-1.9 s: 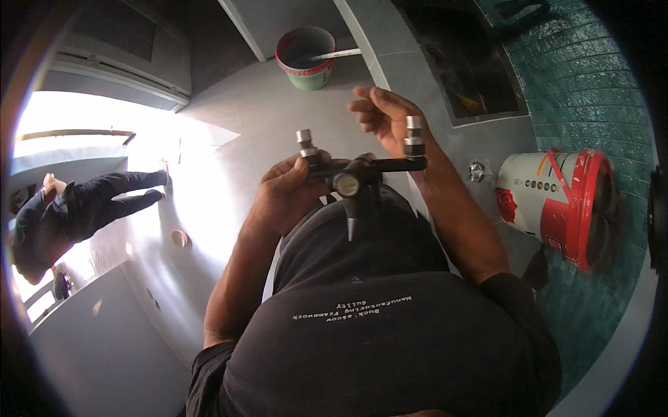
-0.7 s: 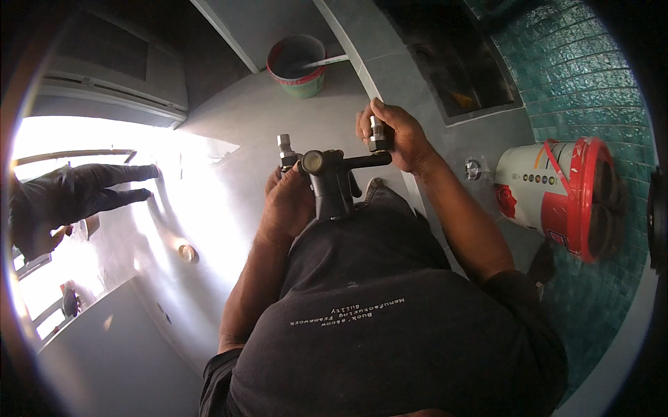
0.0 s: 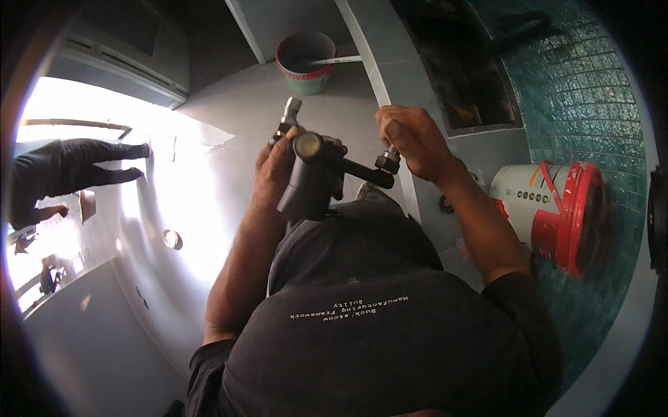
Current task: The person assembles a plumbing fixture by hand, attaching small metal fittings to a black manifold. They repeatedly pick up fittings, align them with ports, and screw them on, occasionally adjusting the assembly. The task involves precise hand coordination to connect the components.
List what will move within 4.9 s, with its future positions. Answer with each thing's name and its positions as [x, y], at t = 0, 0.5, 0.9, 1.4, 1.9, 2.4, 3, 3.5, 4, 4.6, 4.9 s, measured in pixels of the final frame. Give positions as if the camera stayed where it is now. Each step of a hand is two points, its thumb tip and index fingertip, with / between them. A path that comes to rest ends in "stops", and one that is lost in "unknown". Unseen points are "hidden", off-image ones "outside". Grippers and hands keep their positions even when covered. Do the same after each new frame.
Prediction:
black faucet manifold with metal fittings: [323, 167] [308, 180] [303, 183] [301, 186] [287, 167] [306, 159] [353, 167] [338, 168] [333, 165] [337, 162] [317, 164]
left hand: [284, 135]/[313, 138] [277, 140]/[295, 146] [269, 140]/[292, 150] [265, 142]/[289, 154] [250, 141]/[281, 139] [271, 135]/[301, 136] [282, 152]/[316, 143] [276, 150]/[309, 147] [274, 151]/[306, 147] [276, 148]/[305, 143] [269, 138]/[295, 141]
right hand: [388, 124]/[395, 143] [374, 151]/[379, 170] [367, 147]/[377, 172] [365, 147]/[380, 172] [396, 100]/[351, 141] [348, 136]/[344, 112] [381, 132]/[370, 125] [371, 136]/[368, 125] [363, 145]/[365, 123] [368, 140]/[367, 121] [353, 149]/[355, 131]

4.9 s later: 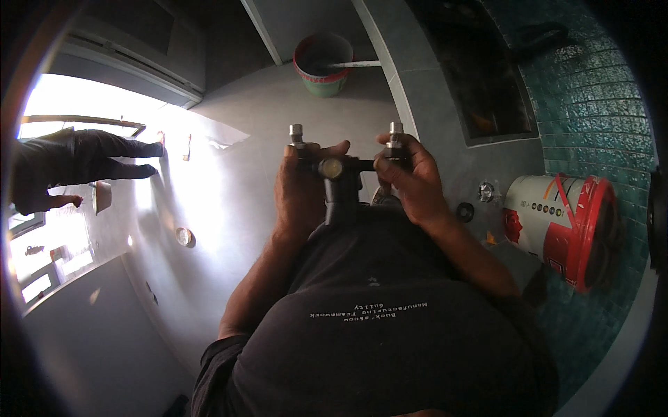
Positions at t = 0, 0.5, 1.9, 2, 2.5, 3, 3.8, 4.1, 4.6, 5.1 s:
black faucet manifold with metal fittings: [342, 175] [336, 178] [318, 187] [315, 184] [336, 175] [373, 173] [353, 181] [342, 173] [315, 189] [317, 192]
left hand: [294, 147]/[320, 150] [306, 153]/[311, 149] [270, 140]/[294, 147] [273, 137]/[297, 146] [322, 98]/[333, 116] [392, 109]/[384, 108] [355, 112]/[356, 131] [332, 109]/[340, 126] [262, 137]/[296, 142] [262, 147]/[284, 149]
right hand: [379, 162]/[380, 142] [379, 173]/[380, 169] [353, 169]/[364, 178] [352, 167]/[362, 176] [370, 206]/[377, 204] [389, 215]/[384, 213] [384, 224]/[382, 216] [377, 215]/[373, 196] [389, 170]/[359, 168] [380, 163]/[364, 170]

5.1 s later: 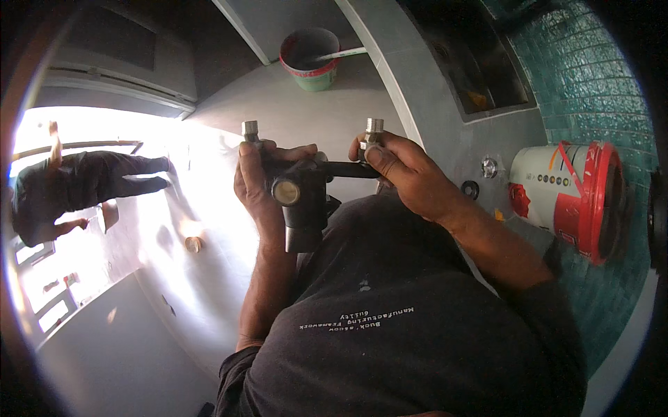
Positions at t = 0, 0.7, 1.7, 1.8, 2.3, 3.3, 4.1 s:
black faucet manifold with metal fittings: [307, 185] [336, 183] [318, 176] [317, 175] [317, 176] [342, 180] [358, 223]
left hand: [247, 147]/[270, 145] [271, 147]/[293, 152] [267, 141]/[293, 144] [266, 140]/[293, 145] [264, 139]/[291, 145] [234, 175]/[298, 152] [320, 162]/[338, 140]
right hand: [368, 146]/[353, 156] [367, 156]/[380, 162] [386, 121]/[361, 139] [385, 120]/[361, 140] [390, 110]/[359, 134] [391, 125]/[381, 97] [374, 168]/[372, 145]

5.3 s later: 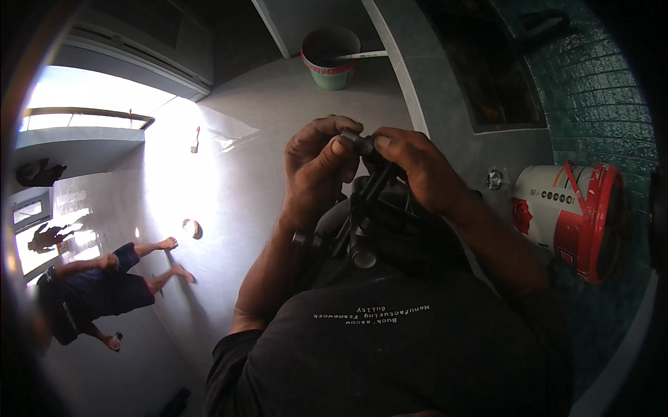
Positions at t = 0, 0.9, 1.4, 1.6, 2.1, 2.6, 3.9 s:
black faucet manifold with metal fittings: [367, 214] [361, 202] [381, 135] [389, 124] [376, 144] [376, 159] [384, 140]
left hand: [340, 140]/[355, 127] [335, 134]/[348, 125] [291, 105]/[331, 103] [308, 112]/[348, 106] [303, 119]/[341, 116] [307, 105]/[322, 127] [292, 112]/[342, 113]
right hand: [377, 151]/[372, 155] [365, 144]/[369, 149] [413, 92]/[398, 99] [428, 96]/[413, 101] [424, 120]/[409, 120] [423, 123]/[404, 122] [420, 108]/[402, 110]

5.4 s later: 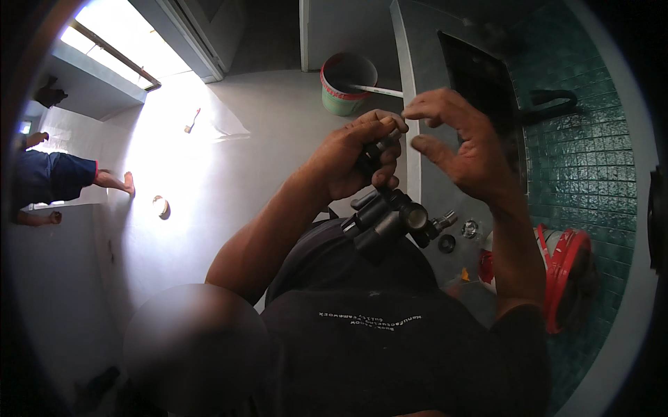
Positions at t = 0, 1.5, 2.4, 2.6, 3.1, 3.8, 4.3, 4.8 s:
black faucet manifold with metal fittings: [391, 211] [413, 231] [380, 213] [368, 214] [364, 206] stops
left hand: [383, 113]/[401, 133] [393, 120]/[436, 153] [335, 123]/[376, 131] [329, 117]/[361, 121] [333, 133]/[344, 151] [337, 148]/[340, 160] [338, 152]/[337, 161] [341, 151]/[343, 160]
right hand: [417, 143]/[413, 117] [418, 185]/[416, 165] [372, 173]/[376, 170] [356, 173]/[359, 167] [351, 181]/[351, 172] [347, 185]/[335, 155] [347, 183]/[334, 156] [346, 183]/[337, 150]

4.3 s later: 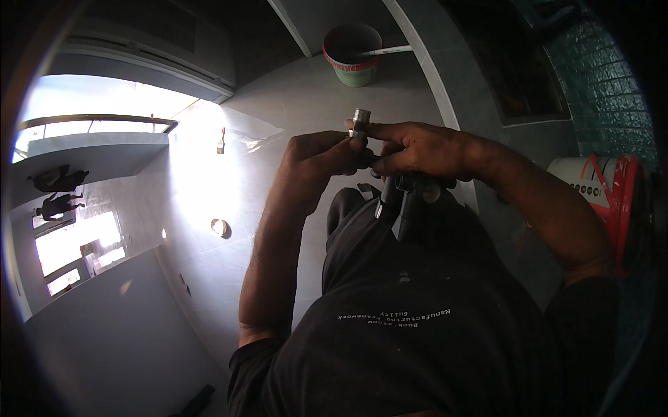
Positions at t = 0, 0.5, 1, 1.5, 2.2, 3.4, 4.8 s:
black faucet manifold with metal fittings: [404, 189] [403, 186] [403, 183] [402, 176] [379, 149] [391, 151] [399, 150]
left hand: [355, 141]/[360, 147] [356, 139]/[366, 144] [359, 135]/[365, 146] [356, 124]/[359, 132] [313, 104]/[338, 112] [323, 99]/[338, 114] [323, 88]/[338, 120]
right hand: [376, 168]/[356, 142] [375, 169]/[357, 135] [375, 168]/[375, 126] [374, 154]/[372, 138] [451, 34]/[446, 26] [431, 116]/[416, 135] [435, 100]/[417, 118]

